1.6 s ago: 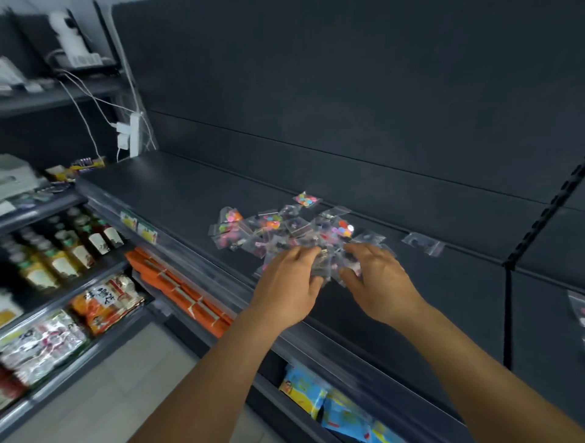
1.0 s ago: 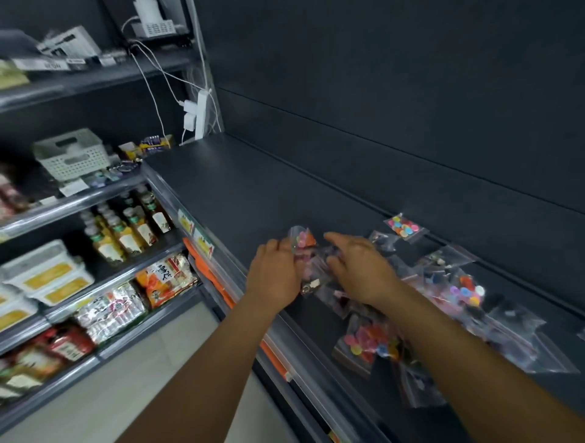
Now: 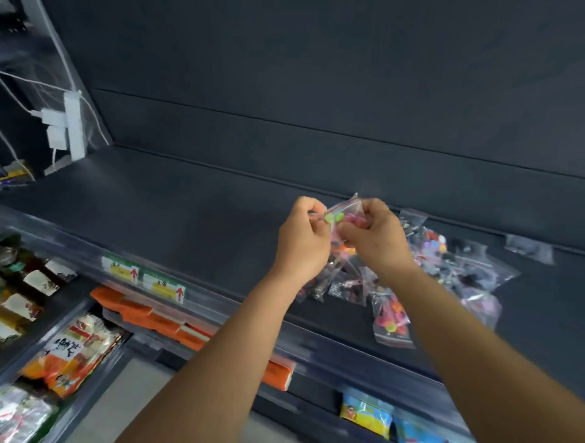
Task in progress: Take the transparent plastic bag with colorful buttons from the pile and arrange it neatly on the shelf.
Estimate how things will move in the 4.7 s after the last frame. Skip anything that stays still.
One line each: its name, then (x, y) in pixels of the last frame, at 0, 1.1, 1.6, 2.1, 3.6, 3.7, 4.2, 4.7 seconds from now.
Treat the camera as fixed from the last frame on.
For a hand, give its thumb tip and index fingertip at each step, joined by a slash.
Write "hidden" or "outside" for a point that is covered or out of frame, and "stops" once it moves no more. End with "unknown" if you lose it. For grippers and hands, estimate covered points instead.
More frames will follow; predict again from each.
clear bag of green, pink and white buttons: (336, 217) outside outside outside outside outside outside outside
clear bag of orange and pink buttons: (355, 219) outside outside outside outside outside stops
left hand: (318, 219)/(326, 211) outside outside outside outside outside outside outside
right hand: (340, 226)/(354, 224) outside outside outside outside outside outside outside

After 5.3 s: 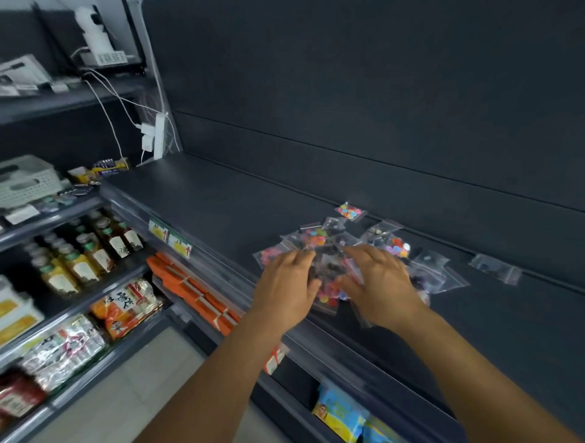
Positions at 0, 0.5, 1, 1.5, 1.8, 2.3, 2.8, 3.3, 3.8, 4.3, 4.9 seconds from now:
clear bag of pink buttons: (271, 255) (271, 253) (271, 251) (262, 239) (258, 228) (314, 238) (583, 370) outside hidden hidden hidden
clear bag of blue, green and pink buttons: hidden (301, 229) (300, 233) (303, 227) (306, 237) (359, 243) outside outside hidden hidden hidden
left hand: (320, 275)/(313, 243) (283, 248)/(283, 233) (280, 257)/(268, 249) (270, 235)/(270, 244) (262, 223)/(266, 226) (320, 230)/(325, 231) (567, 357)/(578, 361) outside outside outside outside
right hand: (337, 274)/(344, 242) (308, 248)/(301, 240) (304, 235)/(311, 225) (308, 232)/(308, 225) (313, 241)/(318, 224) (364, 248)/(360, 251) outside outside unknown

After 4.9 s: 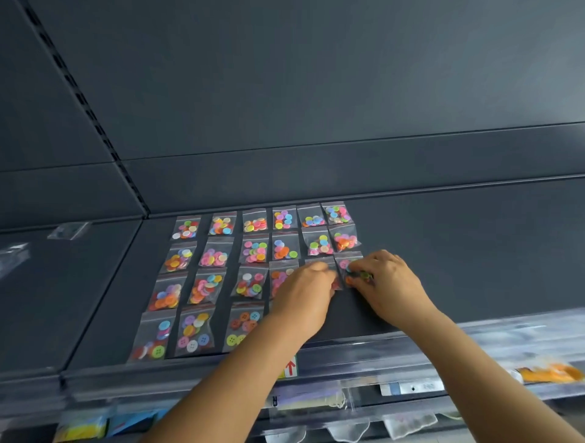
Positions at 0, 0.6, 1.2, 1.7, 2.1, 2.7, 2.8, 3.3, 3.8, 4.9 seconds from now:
clear bag of orange and multicolored buttons: outside outside outside outside outside outside outside outside outside (29, 302)
clear bag of yellow, orange and pink buttons: hidden hidden hidden hidden hidden outside outside outside outside (58, 280)
left hand: (328, 282)/(332, 277) (318, 281)/(317, 249) (87, 314)/(83, 275) outside outside outside outside outside outside (23, 296)/(31, 293)
right hand: (351, 275)/(348, 265) (325, 272)/(326, 247) (95, 314)/(104, 271) outside outside outside outside outside outside (49, 285)/(53, 299)

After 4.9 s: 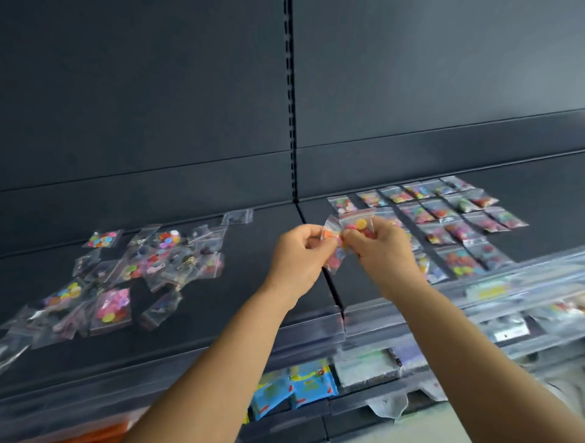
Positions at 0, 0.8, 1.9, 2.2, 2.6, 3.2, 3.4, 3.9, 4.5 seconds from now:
clear bag of orange and multicolored buttons: (333, 247) (490, 214) (524, 247) (521, 248) (521, 250) (513, 252) (513, 252) (513, 252) hidden
clear bag of yellow, orange and pink buttons: (357, 226) (515, 208) (534, 238) (540, 241) (538, 244) (537, 246) (537, 246) (537, 246) hidden
left hand: (335, 240)/(337, 238) (487, 212)/(488, 212) (528, 232)/(513, 218) (536, 242)/(521, 241) (536, 243)/(528, 239) (499, 212)/(478, 194) (496, 211)/(472, 199) (488, 210)/(466, 185) (344, 277)/(318, 246)
right hand: (345, 232)/(349, 242) (515, 202)/(509, 213) (536, 231)/(528, 216) (545, 236)/(532, 239) (538, 243)/(532, 245) (500, 208)/(484, 193) (495, 207)/(478, 194) (492, 214)/(475, 188) (350, 274)/(327, 243)

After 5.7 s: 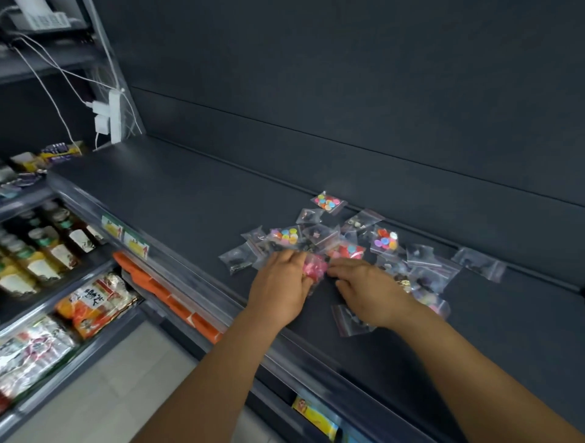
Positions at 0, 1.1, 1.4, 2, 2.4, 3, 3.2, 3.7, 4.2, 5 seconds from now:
clear bag of bright pink and yellow buttons: (314, 269) (303, 267) (315, 248) (303, 247) (314, 251) (511, 337) outside outside outside outside
clear bag of red and pink buttons: (346, 251) (337, 273) (337, 270) (336, 257) (362, 256) (555, 357) outside outside outside outside
left hand: (313, 270)/(306, 242) (298, 252)/(303, 251) (313, 242)/(311, 230) (299, 251)/(293, 253) (305, 253)/(308, 256) (536, 357)/(529, 355) outside outside outside (584, 341)/outside
right hand: (338, 280)/(324, 276) (330, 256)/(328, 245) (321, 257)/(322, 265) (329, 271)/(349, 269) (347, 254)/(355, 240) (559, 382)/(557, 369) outside outside outside outside

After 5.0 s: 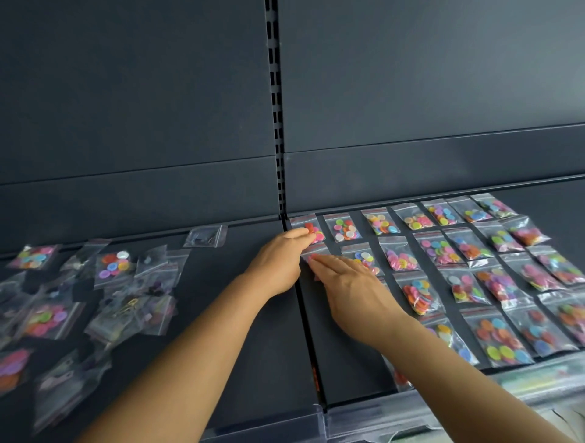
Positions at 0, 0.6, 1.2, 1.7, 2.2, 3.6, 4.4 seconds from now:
clear bag of purple and orange buttons: (11, 369) (11, 369) (11, 369) (11, 369) (5, 372) outside (272, 311)
clear bag of pink and green buttons: (48, 321) (48, 321) (48, 321) (48, 321) (48, 321) (31, 316) (297, 317)
left hand: (280, 257)/(315, 226) (285, 258)/(325, 229) (271, 284)/(300, 242) (131, 350)/(120, 298) outside outside (258, 313)/(259, 315)
right hand: (332, 286)/(311, 257) (330, 294)/(314, 256) (316, 291)/(307, 260) (161, 340)/(157, 295) (19, 360)/(25, 321) (36, 326)/(11, 322) (290, 299)/(282, 298)

